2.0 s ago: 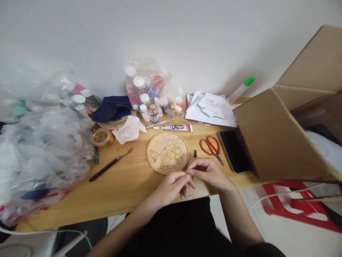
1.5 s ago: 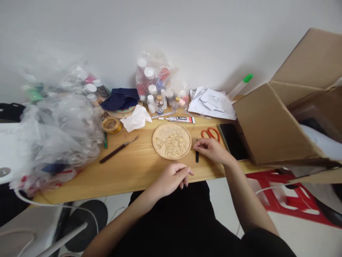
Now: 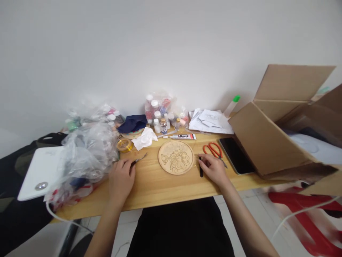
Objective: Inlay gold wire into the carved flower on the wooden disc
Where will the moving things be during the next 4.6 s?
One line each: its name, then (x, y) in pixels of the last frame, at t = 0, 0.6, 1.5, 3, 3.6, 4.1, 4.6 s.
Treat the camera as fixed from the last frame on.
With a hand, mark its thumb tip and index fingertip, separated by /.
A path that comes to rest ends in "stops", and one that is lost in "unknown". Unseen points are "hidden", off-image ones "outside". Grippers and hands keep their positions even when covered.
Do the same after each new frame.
B-7000 glue tube: (183, 136) (186, 135) (204, 152) (198, 160) stops
small white glue cap: (166, 136) hidden hidden (164, 145) stops
left hand: (134, 164)/(136, 160) (178, 137)/(179, 137) (191, 155)/(192, 149) (166, 146)/(163, 150) stops
right hand: (200, 160)/(196, 157) (202, 157)/(199, 155) (208, 143)/(196, 148) (195, 152)/(191, 157) stops

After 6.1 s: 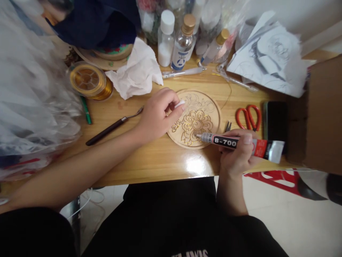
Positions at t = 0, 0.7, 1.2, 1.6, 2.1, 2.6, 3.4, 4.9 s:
B-7000 glue tube: (237, 143) (239, 144) (240, 143) (240, 144) (239, 142) (240, 143) (248, 138) (300, 183)
small white glue cap: (180, 104) (181, 103) (181, 103) (181, 103) (181, 104) (181, 103) (173, 105) (229, 165)
right hand: (247, 134)/(225, 137) (247, 134)/(226, 137) (249, 134)/(226, 137) (248, 134)/(227, 136) (248, 133)/(227, 135) (249, 133)/(227, 136) (276, 127)/(246, 132) outside

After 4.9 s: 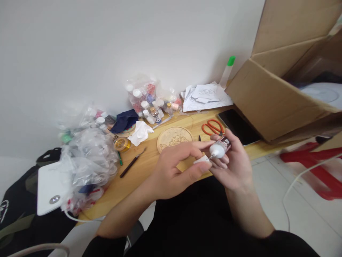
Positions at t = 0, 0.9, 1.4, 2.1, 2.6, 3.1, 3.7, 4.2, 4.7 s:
B-7000 glue tube: (221, 148) (233, 144) (232, 142) (180, 119) stops
small white glue cap: (202, 160) (194, 160) (191, 159) hidden hidden (163, 126) stops
black tweezers: (199, 139) (199, 139) (199, 139) (199, 139) (204, 142) (213, 145) (205, 152) (201, 154) (199, 154)
left hand: (209, 164)/(207, 168) (202, 160)/(191, 166) (195, 158)/(186, 160) (174, 123)/(173, 122) (172, 126)/(174, 123) (193, 176)/(198, 171) (190, 172)/(193, 170) stops
right hand: (223, 128)/(218, 141) (240, 123)/(225, 139) (238, 119)/(223, 137) (203, 131)/(204, 131) (205, 145)/(200, 137) (206, 146)/(205, 139) (198, 150)/(200, 148) (197, 152)/(196, 144) (196, 152)/(193, 143)

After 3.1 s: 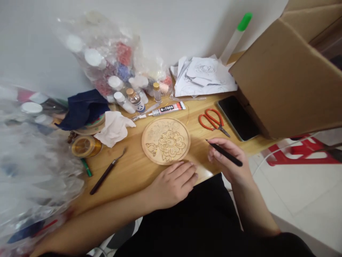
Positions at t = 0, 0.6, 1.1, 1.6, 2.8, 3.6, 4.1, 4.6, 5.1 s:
black tweezers: (224, 153) (207, 156) (202, 159) (200, 160) (175, 165) (181, 163) (187, 151) stops
short piece of gold wire: hidden (191, 144) (191, 144) (191, 144) (171, 148) stops
left hand: (193, 185)/(198, 177) (188, 181)/(191, 176) (188, 180)/(191, 177) (188, 179)/(190, 177) (187, 193)/(184, 194) (187, 191)/(179, 196) (187, 190)/(176, 196) stops
right hand: (214, 153)/(211, 141) (198, 152)/(199, 149) (197, 154)/(195, 144) (196, 155)/(192, 145) (174, 158)/(170, 150) (177, 160)/(174, 150) (180, 156)/(177, 154) stops

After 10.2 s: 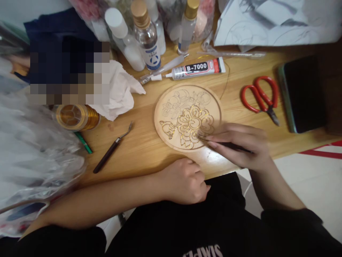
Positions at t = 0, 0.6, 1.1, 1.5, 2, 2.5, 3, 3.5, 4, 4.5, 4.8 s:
black tweezers: (226, 144) (225, 145) (226, 145) (230, 141) (227, 143) (225, 143) (227, 142) (234, 137) (236, 137) stops
short piece of gold wire: (199, 136) (199, 136) (199, 136) (202, 130) (201, 133) (198, 132) (200, 132) (205, 124) (205, 124) (207, 124) (208, 124)
left hand: (209, 184)/(194, 187) (210, 184)/(193, 187) (209, 184)/(194, 187) (204, 171)/(203, 162) (196, 153)/(199, 139) (195, 152)/(197, 137) (193, 152)/(198, 139) (195, 150)/(198, 133) (197, 151)/(197, 133) stops
right hand: (210, 145)/(207, 144) (209, 145)/(205, 144) (210, 145)/(207, 144) (214, 141)/(213, 139) (212, 144)/(210, 141) (211, 143)/(208, 140) (212, 142)/(210, 139) (218, 135)/(219, 132) (220, 135)/(220, 132) (221, 135)/(224, 134) (223, 135)/(224, 134)

